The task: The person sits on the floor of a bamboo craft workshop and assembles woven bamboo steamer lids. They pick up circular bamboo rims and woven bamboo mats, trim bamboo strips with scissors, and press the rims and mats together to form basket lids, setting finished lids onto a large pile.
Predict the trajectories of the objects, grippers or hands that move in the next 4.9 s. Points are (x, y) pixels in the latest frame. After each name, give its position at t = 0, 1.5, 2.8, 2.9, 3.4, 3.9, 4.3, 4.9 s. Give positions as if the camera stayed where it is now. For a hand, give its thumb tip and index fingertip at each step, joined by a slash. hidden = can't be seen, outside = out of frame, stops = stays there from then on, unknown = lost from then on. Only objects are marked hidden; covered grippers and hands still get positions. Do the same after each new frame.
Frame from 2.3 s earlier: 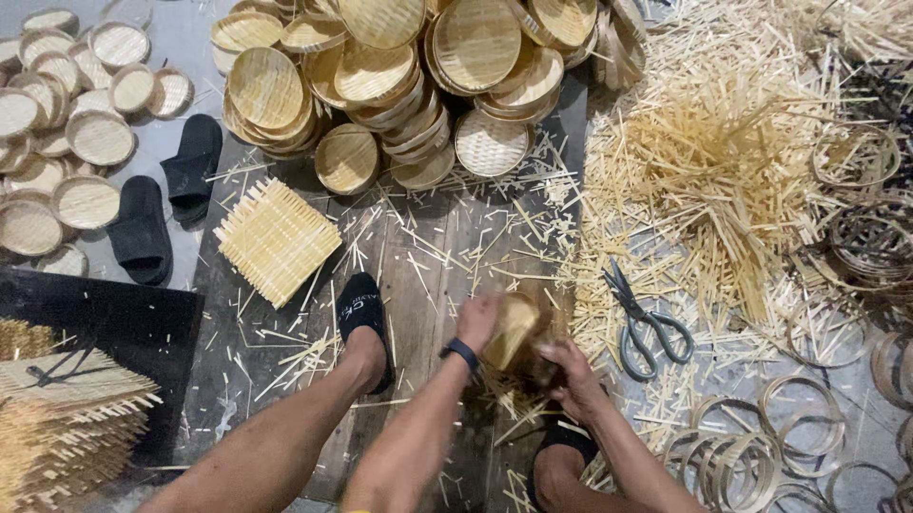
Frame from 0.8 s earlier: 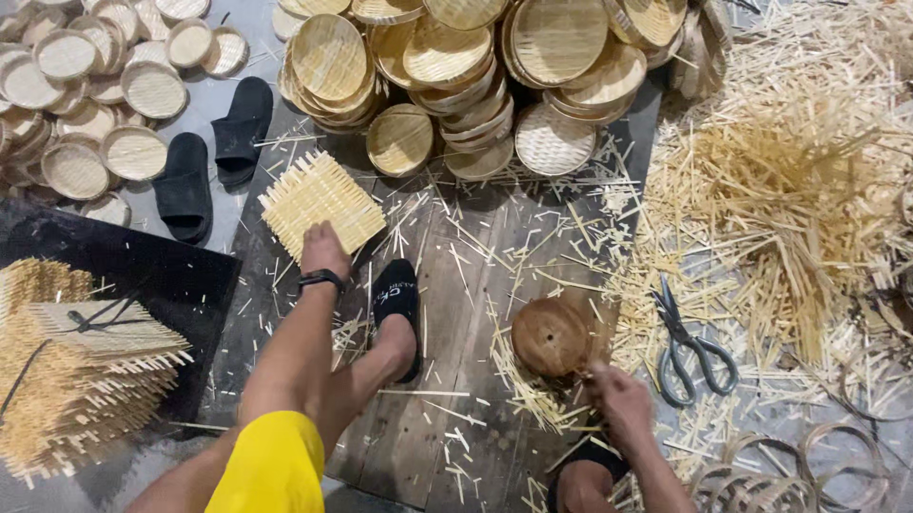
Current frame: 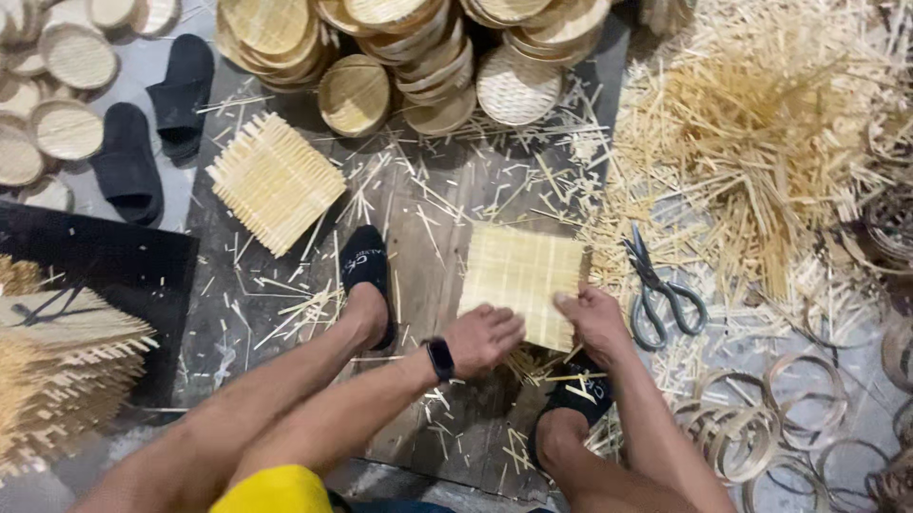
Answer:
thin bamboo rim ring: hidden (777, 379) (552, 312) (554, 281) (531, 282) (527, 266) (508, 286) (503, 276)
left hand: (509, 337)/(529, 321) (379, 226)/(360, 210) (506, 227)/(534, 266) (503, 223)/(522, 246) (511, 233)/(495, 257) (483, 223)/(494, 231) (473, 258)/(469, 252) (467, 264)/(463, 254)
right hand: (565, 293)/(561, 291) (748, 374)/(755, 378) (563, 322)/(566, 318) (550, 334)/(574, 337) (579, 244)/(589, 285) (576, 269)/(570, 262) (549, 276)/(555, 274) (540, 276)/(548, 270)

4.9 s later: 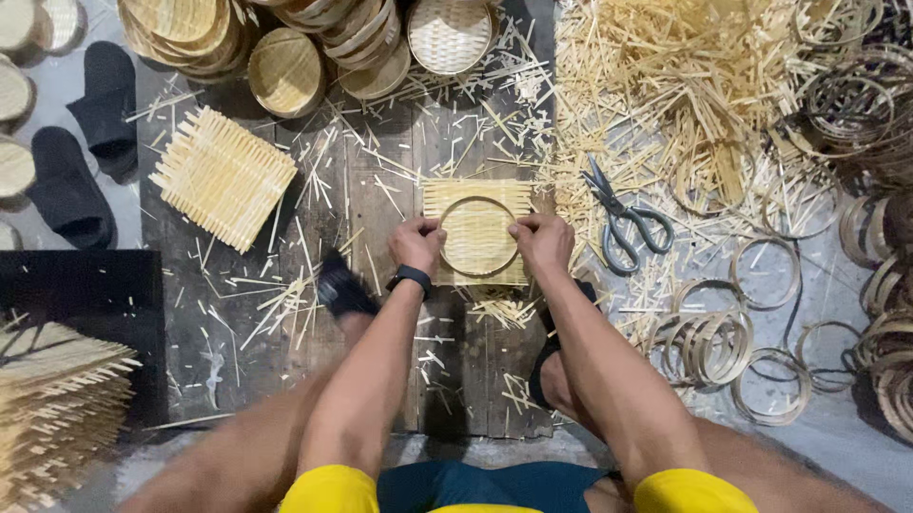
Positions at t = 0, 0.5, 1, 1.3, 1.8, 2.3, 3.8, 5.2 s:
metal scissors: (621, 217) (621, 217) (621, 217) (621, 217) (621, 217) (621, 217) (621, 217) (546, 273)
round wooden mould block: hidden hidden hidden hidden hidden hidden (481, 253) (494, 232)
woven bamboo mat: (476, 232) (476, 232) (476, 232) (487, 226) (489, 226) (486, 231) (485, 234) (506, 207)
left hand: (441, 230)/(435, 221) (445, 230)/(436, 221) (447, 236)/(437, 231) (487, 207)/(487, 199) (482, 200)/(484, 202) (478, 201)/(473, 206) (482, 215)/(476, 187) (505, 263)/(485, 218)
right hand: (513, 228)/(520, 221) (514, 226)/(522, 221) (512, 234)/(522, 234) (473, 268)/(472, 290) (485, 272)/(474, 286) (516, 221)/(520, 228) (646, 168)/(663, 165) (528, 286)/(540, 310)

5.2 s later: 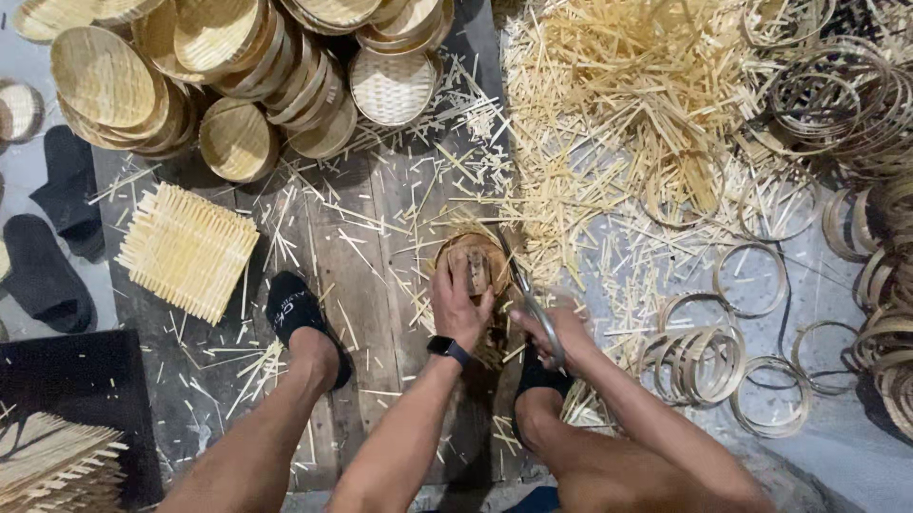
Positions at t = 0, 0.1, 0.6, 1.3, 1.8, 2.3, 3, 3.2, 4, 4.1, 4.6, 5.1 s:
metal scissors: (529, 299) (548, 294) (563, 269) (544, 262) (544, 255) (549, 255) (544, 254) (543, 252) (533, 254) (540, 255) (544, 257) (565, 252)
woven bamboo mat: (472, 249) (472, 252) (481, 255) (483, 264) (476, 260) (480, 263) (478, 266) (479, 267) (480, 276) (474, 270) stops
thin bamboo rim ring: (472, 261) (472, 263) (481, 265) (483, 269) (475, 267) (479, 268) (478, 270) (479, 271) (480, 279) (472, 272) stops
left hand: (488, 292)/(461, 253) (484, 294)/(463, 252) (483, 294)/(464, 246) (471, 292)/(483, 246) (499, 290)/(481, 251) (483, 299)/(492, 265) (478, 299)/(468, 251) (484, 302)/(474, 253) (468, 300)/(488, 260) (469, 303)/(479, 264) (483, 301)/(483, 270) (472, 299)/(479, 272)
right hand: (513, 314)/(528, 336) (534, 310)/(541, 311) (567, 283)/(592, 271) (567, 272)/(584, 265) (573, 271)/(581, 261) (563, 265)/(583, 250) (565, 264)/(575, 249) (555, 265)/(576, 245) (561, 265)/(577, 253) (563, 279)/(578, 262) (565, 268)/(576, 248) (570, 272)/(586, 260)

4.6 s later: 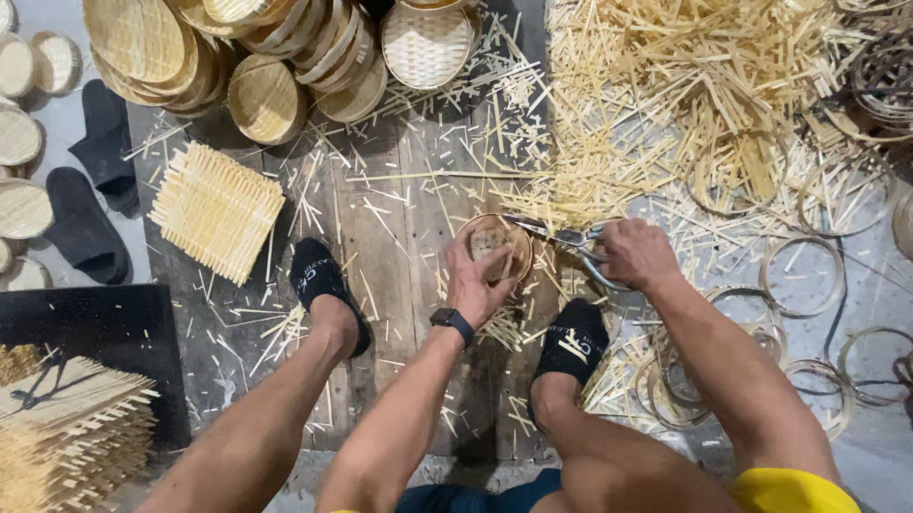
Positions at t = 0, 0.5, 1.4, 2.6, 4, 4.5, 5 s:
metal scissors: (573, 239) (596, 236) (625, 215) stops
round wooden mould block: (494, 251) (495, 251) (502, 279) (523, 272) (502, 264) (493, 262) (493, 262)
woven bamboo mat: (495, 248) (498, 248) (503, 286) (512, 257) hidden hidden hidden
woven bamboo mat: (217, 211) (217, 211) (217, 211) (217, 211) (217, 211) (220, 204) (285, 201)
thin bamboo rim ring: (495, 251) (496, 251) (503, 282) (512, 257) hidden hidden hidden
left hand: (505, 281)/(508, 249) (494, 278)/(503, 251) (477, 244)/(481, 239) (504, 240)/(504, 237) (491, 242)/(490, 238) (281, 231)/(272, 218) (369, 235)/(368, 231)
right hand: (594, 252)/(608, 232) (599, 256)/(617, 245) (534, 271)/(533, 275) (519, 272)/(524, 264) (546, 253)/(535, 247) (566, 277)/(557, 282) (563, 247)/(547, 256)

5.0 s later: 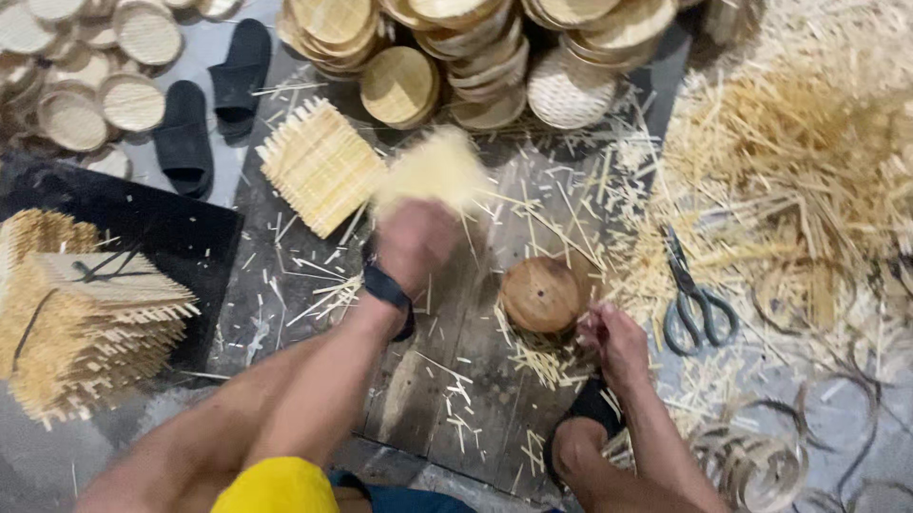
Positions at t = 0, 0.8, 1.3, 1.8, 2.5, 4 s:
woven bamboo mat: (432, 174) (532, 290) (542, 290) stops
thin bamboo rim ring: (799, 296) (799, 296) (790, 308) (721, 384) (591, 322) (557, 287)
left hand: (444, 233)/(446, 229) (474, 283)/(470, 273) (409, 239)/(396, 224) (577, 226)/(587, 242) (542, 230)/(526, 255) (528, 262)/(523, 257)
right hand: (609, 306)/(589, 310) (571, 290)/(582, 290) (731, 325)/(738, 319) (649, 352)/(655, 332) (646, 253)/(643, 288) (596, 288)/(598, 280)

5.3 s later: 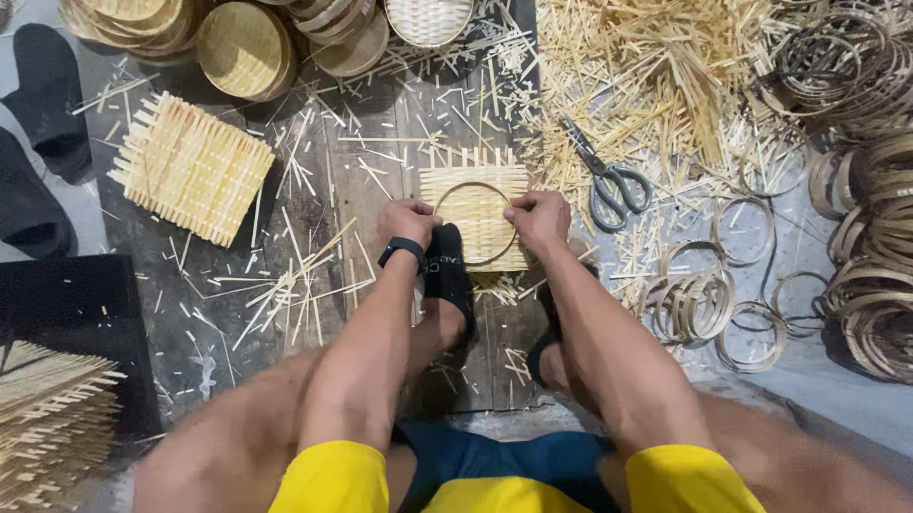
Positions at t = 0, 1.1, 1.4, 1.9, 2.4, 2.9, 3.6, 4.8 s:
metal scissors: (603, 177) (603, 177) (603, 177) (603, 177) (603, 177) (600, 202) (562, 219) (569, 205)
round wooden mould block: hidden hidden hidden hidden (469, 223) (475, 219) (491, 217) (488, 221)
woven bamboo mat: (475, 214) (491, 214) (483, 219) (481, 217) (482, 231) (489, 207) (506, 204) (502, 202)
thin bamboo rim ring: (474, 224) (484, 235) (481, 236) (477, 228) (467, 224) (475, 219) (491, 217) (488, 221)
left hand: (439, 219)/(431, 212) (475, 191)/(476, 191) (474, 188)/(475, 189) (468, 181)/(463, 190) (464, 267)/(473, 255) (493, 247)/(467, 193) (499, 249)/(476, 197) (506, 234)/(480, 196)
right hand: (508, 211)/(515, 205) (478, 267)/(476, 287) (501, 207)/(508, 219) (508, 186)/(512, 199) (625, 201)/(635, 195) (593, 235)/(603, 217) (569, 244)/(587, 230) (567, 232)/(598, 213)

